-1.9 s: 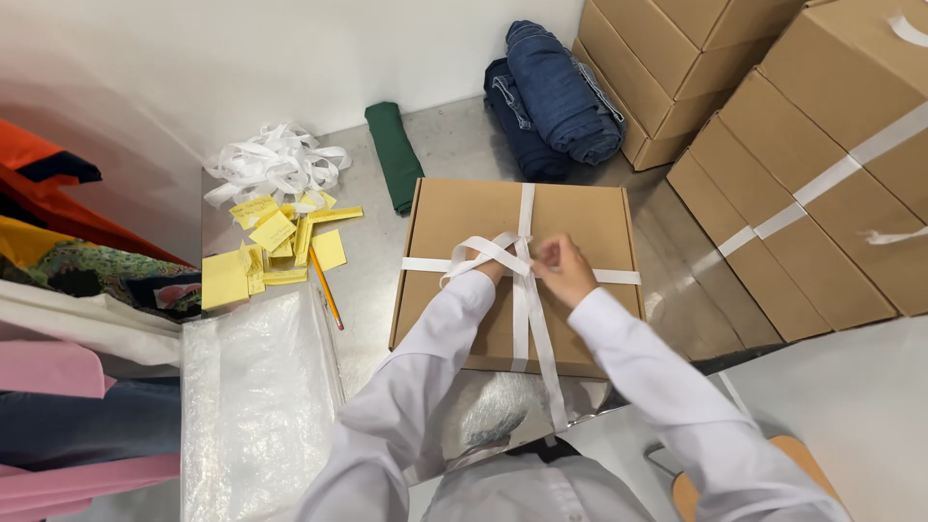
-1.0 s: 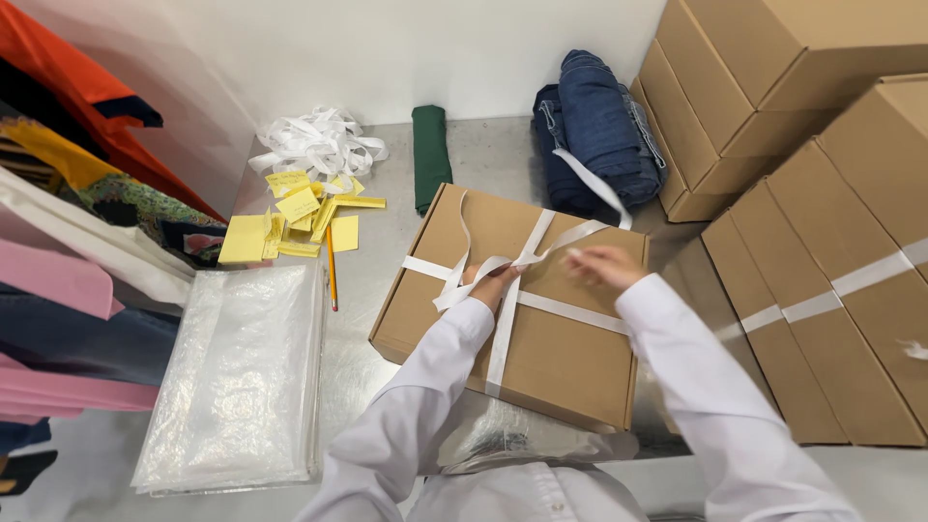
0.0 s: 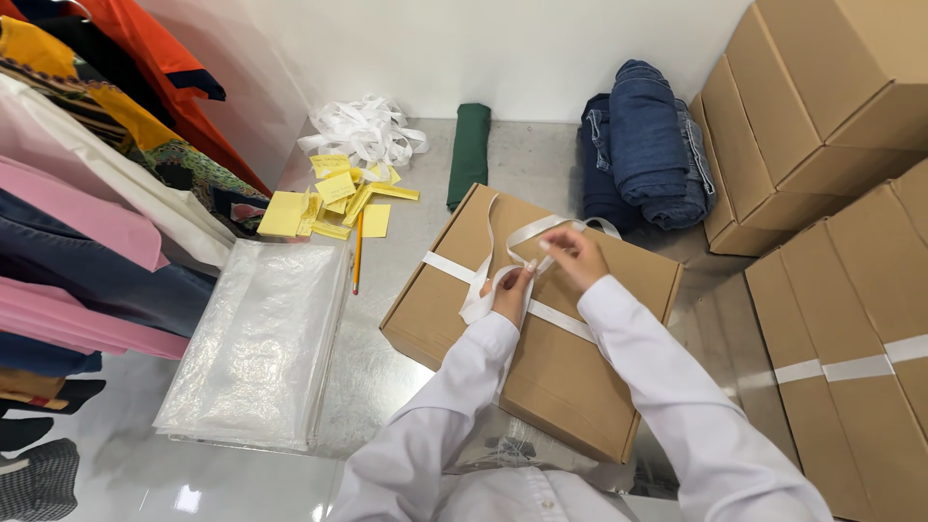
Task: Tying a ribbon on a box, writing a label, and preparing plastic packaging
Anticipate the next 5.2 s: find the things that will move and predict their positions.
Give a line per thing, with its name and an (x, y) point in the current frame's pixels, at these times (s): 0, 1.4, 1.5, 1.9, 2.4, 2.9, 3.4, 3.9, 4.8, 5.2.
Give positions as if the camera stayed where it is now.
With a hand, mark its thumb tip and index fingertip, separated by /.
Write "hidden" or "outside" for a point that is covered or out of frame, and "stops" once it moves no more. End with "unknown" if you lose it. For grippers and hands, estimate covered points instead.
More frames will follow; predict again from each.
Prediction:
white ribbon: (531, 281) (529, 293) (530, 294) (527, 288) (545, 299) (548, 293) (550, 299) (547, 303) stops
left hand: (534, 266)/(528, 271) (530, 272)/(524, 279) (530, 271)/(526, 278) (521, 266)/(518, 271) (543, 272)/(539, 277) (546, 272)/(543, 277) (528, 276)/(528, 285) (525, 295)/(520, 300) (528, 287)/(523, 286) (481, 245)/(484, 229)
right hand: (543, 245)/(541, 234) (535, 303)/(545, 298) (542, 314)/(551, 313) (633, 345)/(632, 352) (650, 339)/(664, 331) (562, 297)/(563, 302) (596, 316)/(601, 322) (590, 325)/(600, 334) (588, 341)/(551, 309) (588, 337)/(546, 310)

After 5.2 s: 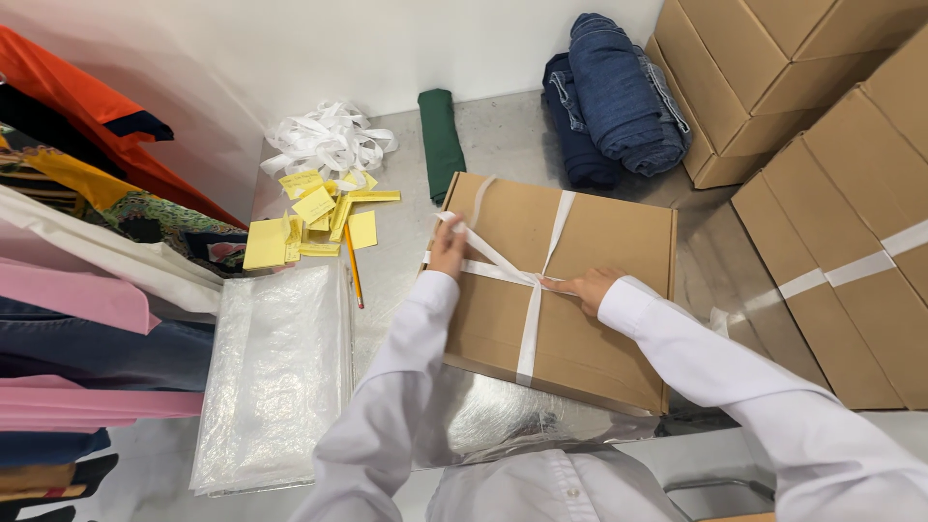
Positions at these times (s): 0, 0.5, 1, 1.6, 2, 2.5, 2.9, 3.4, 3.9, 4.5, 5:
left hand: (461, 232)/(460, 215) (433, 238)/(425, 214) (524, 285)/(515, 275) (518, 265)/(508, 263) (520, 275)/(510, 272) (519, 286)/(511, 284) (520, 273)/(510, 271) (537, 288)/(530, 296) (515, 274)/(501, 272) (535, 243)/(528, 229) (553, 242)/(555, 226)
right hand: (586, 300)/(540, 283) (586, 302)/(542, 285) (582, 304)/(537, 282) (601, 289)/(575, 245) (602, 310)/(582, 272) (589, 316)/(551, 283) (587, 319)/(540, 297) (587, 317)/(543, 295) (585, 316)/(543, 298) (589, 316)/(548, 297) (594, 317)/(552, 298)

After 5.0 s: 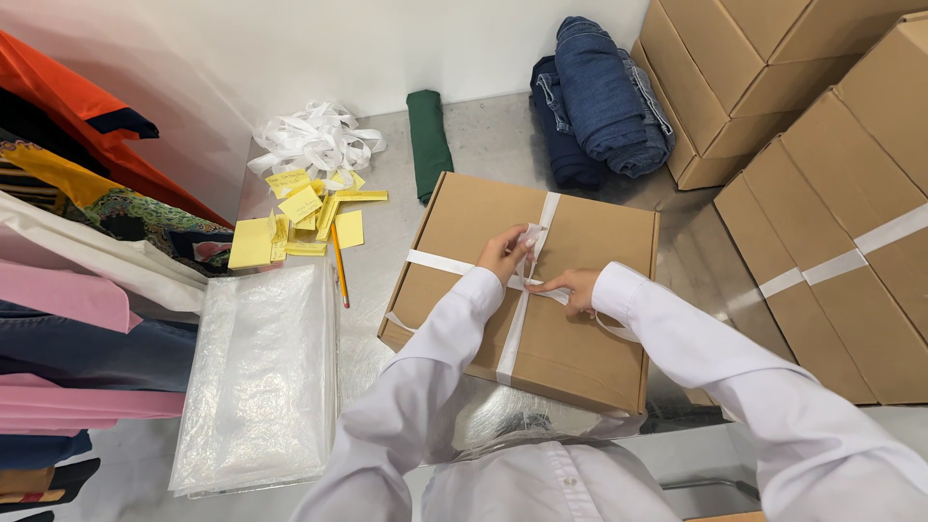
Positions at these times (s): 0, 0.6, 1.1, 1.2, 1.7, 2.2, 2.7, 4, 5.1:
left hand: (532, 240)/(535, 224) (524, 268)/(534, 248) (528, 267)/(540, 246) (527, 266)/(540, 243) (526, 265)/(525, 257) (522, 267)/(519, 258) (518, 267)/(521, 266) (520, 275)/(513, 254) (514, 277)/(515, 261)
right hand: (571, 313)/(531, 296) (569, 312)/(532, 292) (573, 304)/(579, 304) (564, 306)/(568, 315) (553, 245)/(550, 242) (526, 256)/(529, 239) (527, 264)/(534, 252) (527, 279)/(528, 253) (528, 273)/(520, 258)

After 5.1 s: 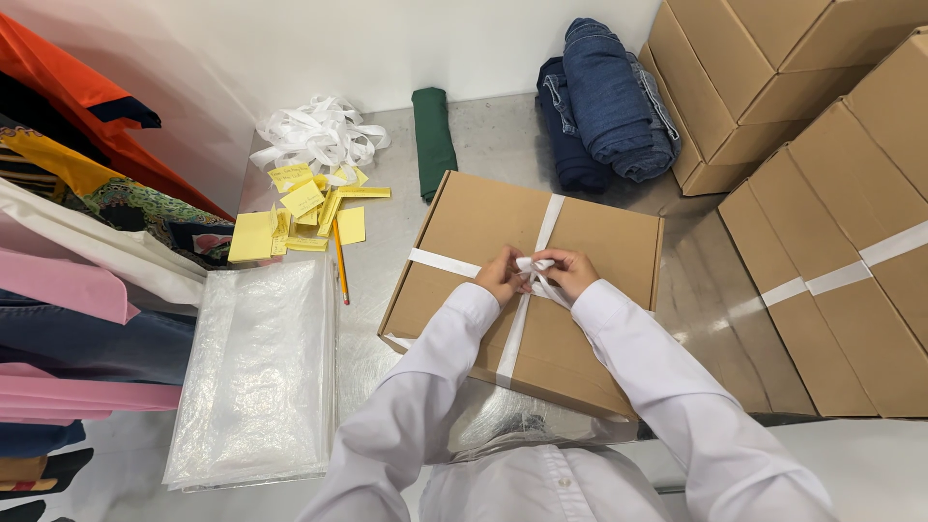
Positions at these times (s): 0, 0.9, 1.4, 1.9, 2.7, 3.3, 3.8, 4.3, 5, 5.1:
left hand: (523, 275)/(524, 260) (533, 269)/(532, 258) (520, 264)/(519, 261) (505, 255)/(505, 254) (487, 261)/(479, 258) (506, 263)/(494, 251) (504, 266)/(498, 262) (496, 258)/(493, 252) (501, 287)/(502, 268) (499, 287)/(504, 258)
right hand: (537, 272)/(529, 257) (532, 275)/(530, 275) (533, 275)/(529, 274) (542, 288)/(530, 282) (574, 303)/(573, 269) (587, 309)/(596, 296) (604, 274)/(609, 259) (585, 328)/(573, 311) (583, 308)/(583, 287) (582, 307)/(587, 282)

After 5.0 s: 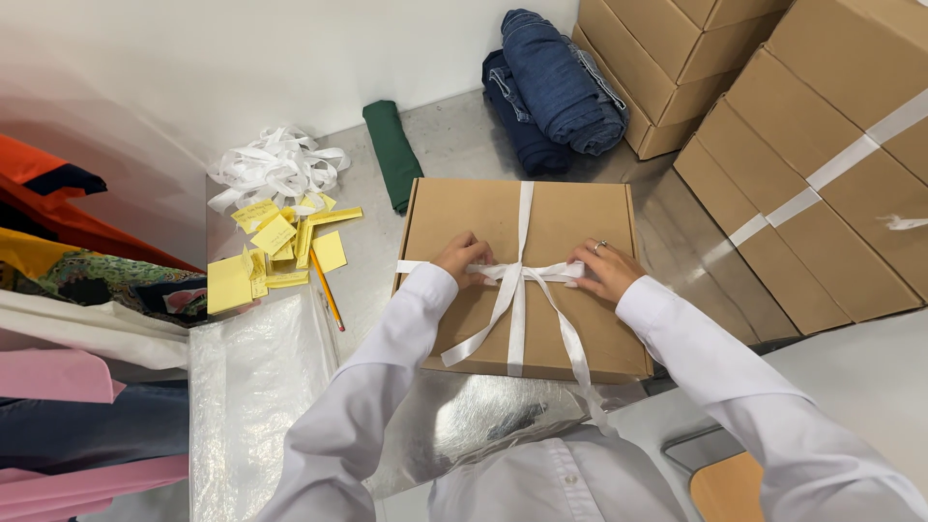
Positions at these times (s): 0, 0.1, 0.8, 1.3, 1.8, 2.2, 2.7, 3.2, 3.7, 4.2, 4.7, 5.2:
white ribbon: (518, 273) (518, 273) (519, 272) (514, 264) (506, 265) (504, 262) (502, 259) (501, 258) (501, 259) (508, 265) stops
left hand: (491, 281)/(488, 262) (490, 280)/(489, 252) (488, 282)/(484, 270) (492, 242)/(490, 253) (482, 240)/(475, 253) (468, 242)/(465, 251) (474, 231)/(471, 238) (453, 223)/(452, 234) (451, 233)/(447, 245) (442, 228)/(443, 238) (441, 241)/(434, 241) (394, 267)/(393, 270)
right hand: (573, 283)/(569, 263) (572, 283)/(572, 259) (573, 281)/(578, 271) (568, 234)/(567, 242) (561, 252)/(571, 263) (560, 255)/(570, 265) (557, 254)/(567, 263) (558, 253)/(566, 260) (559, 253)/(566, 252) (570, 244)/(566, 235) (574, 265)/(578, 255) (607, 239)/(621, 214)

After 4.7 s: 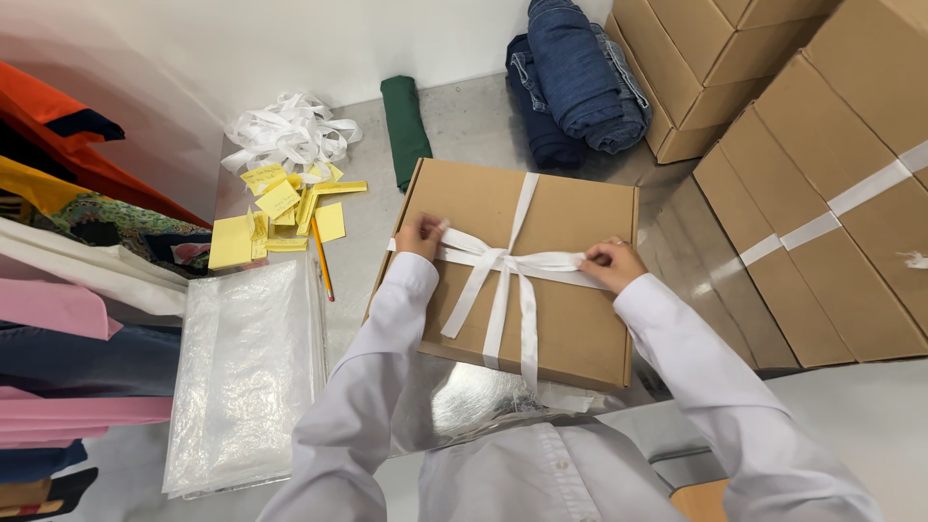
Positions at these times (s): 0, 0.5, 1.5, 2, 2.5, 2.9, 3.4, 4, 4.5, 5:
left hand: (446, 226)/(439, 224) (397, 246)/(396, 248) (406, 287)/(392, 291) (402, 288)/(388, 282) (386, 271)/(391, 279) (379, 270)/(385, 282) (381, 266)/(388, 282) (381, 278)/(386, 293) (320, 304)/(328, 301) (227, 344)/(243, 340)
right hand: (578, 266)/(583, 257) (617, 243)/(636, 219) (617, 273)/(625, 259) (614, 271)/(623, 238) (613, 246)/(607, 243) (609, 232)/(606, 227) (615, 233)/(605, 236) (632, 242)/(628, 251) (541, 220)/(541, 217) (327, 278)/(321, 260)

